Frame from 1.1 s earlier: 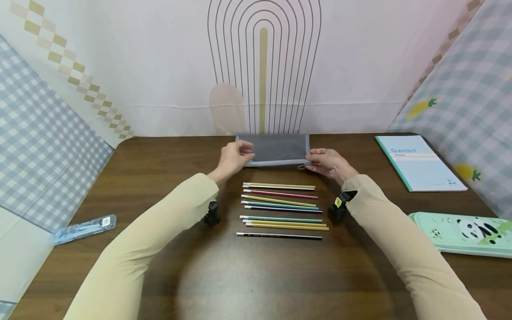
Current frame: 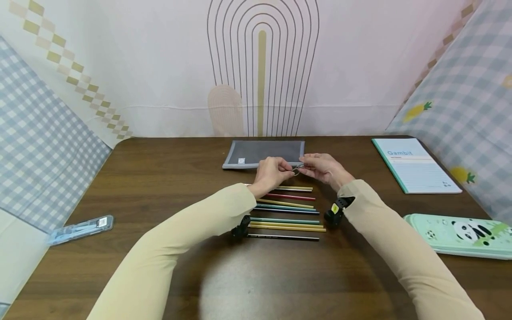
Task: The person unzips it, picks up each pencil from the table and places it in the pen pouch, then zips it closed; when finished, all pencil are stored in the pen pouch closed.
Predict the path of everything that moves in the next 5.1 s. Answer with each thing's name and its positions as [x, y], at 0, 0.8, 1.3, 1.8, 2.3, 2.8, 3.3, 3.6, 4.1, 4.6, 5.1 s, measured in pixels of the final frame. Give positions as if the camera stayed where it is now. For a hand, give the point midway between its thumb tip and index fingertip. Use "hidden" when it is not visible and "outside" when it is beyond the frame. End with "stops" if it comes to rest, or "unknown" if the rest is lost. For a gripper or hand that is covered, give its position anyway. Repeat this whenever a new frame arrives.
gray mesh zipper pouch: [266, 153] [265, 152] [268, 153] [275, 151] [278, 150] stops
left hand: [294, 172] [287, 171] [266, 169] [246, 167] [238, 167] [235, 167] [233, 166] [233, 165] [236, 168] [238, 156] [243, 150]
right hand: [302, 158] [303, 159] [307, 158] [313, 158] [317, 157] stops

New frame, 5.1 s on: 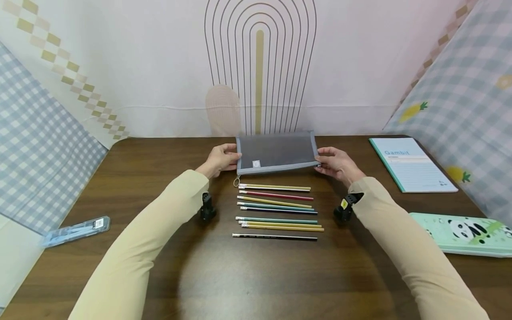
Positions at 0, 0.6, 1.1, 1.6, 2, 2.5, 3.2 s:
gray mesh zipper pouch: [277, 153] [271, 154] [273, 152] [268, 154] [266, 154] [256, 158] [230, 172]
left hand: [241, 150] [242, 155] [246, 157] [241, 159] [244, 149] [259, 159] [237, 156]
right hand: [318, 155] [317, 155] [283, 165] [282, 159] [276, 159] [265, 164] [277, 174]

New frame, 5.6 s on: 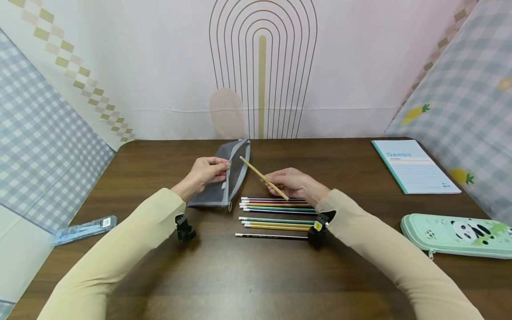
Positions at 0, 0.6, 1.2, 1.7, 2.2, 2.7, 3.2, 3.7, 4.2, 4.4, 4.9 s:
yellow pencil: [264, 179] [245, 174] hidden hidden hidden hidden hidden hidden hidden hidden hidden
black pencil: [277, 199] [277, 199] [277, 199] [277, 199] [278, 199] [287, 173] [254, 179] [244, 172] hidden hidden hidden
right hand: [267, 178] [246, 175] [250, 176] [286, 195] [287, 201] [290, 181] [255, 180] [242, 177] [272, 190] [280, 199] [282, 204]

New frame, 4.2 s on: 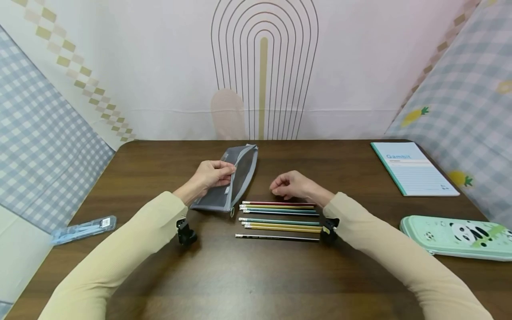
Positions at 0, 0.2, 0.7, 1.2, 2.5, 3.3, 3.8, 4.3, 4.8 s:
red pencil: [278, 204] [278, 204] [278, 204] [285, 188] [244, 175] hidden hidden hidden hidden
right hand: [272, 191] [280, 200] [282, 205] [285, 189] [244, 176] [270, 187] [281, 203] stops

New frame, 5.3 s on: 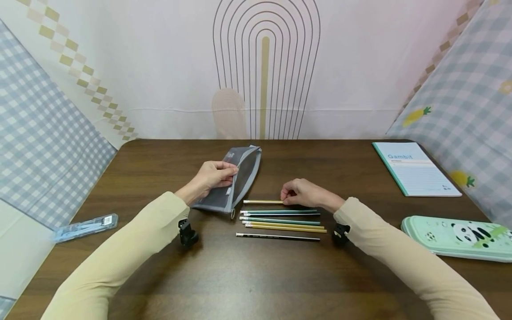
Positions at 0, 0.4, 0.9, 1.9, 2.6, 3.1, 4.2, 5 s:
yellow pencil: [280, 202] [284, 183] [263, 182] hidden hidden hidden hidden hidden
teal pencil: [278, 212] [278, 212] [278, 212] [278, 212] [278, 212] [278, 212] [279, 211] [284, 190]
right hand: [285, 202] [288, 185] [264, 183] [253, 177] [281, 200] [282, 208] [283, 211] [289, 191]

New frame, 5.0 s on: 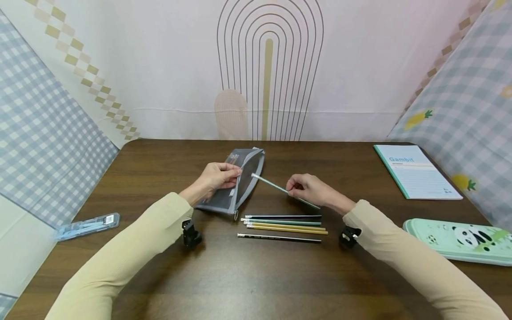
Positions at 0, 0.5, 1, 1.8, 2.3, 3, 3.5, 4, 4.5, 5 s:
teal pencil: [286, 191] [272, 187] [252, 180] hidden hidden hidden hidden hidden hidden hidden
dark blue pencil: [283, 216] [283, 216] [283, 216] [283, 216] [283, 216] [283, 216] [283, 216] [283, 216] [287, 195] [273, 189]
right hand: [290, 192] [272, 185] [253, 179] [252, 180] [279, 198] [284, 214] [284, 216] [285, 215] [286, 196] [272, 187]

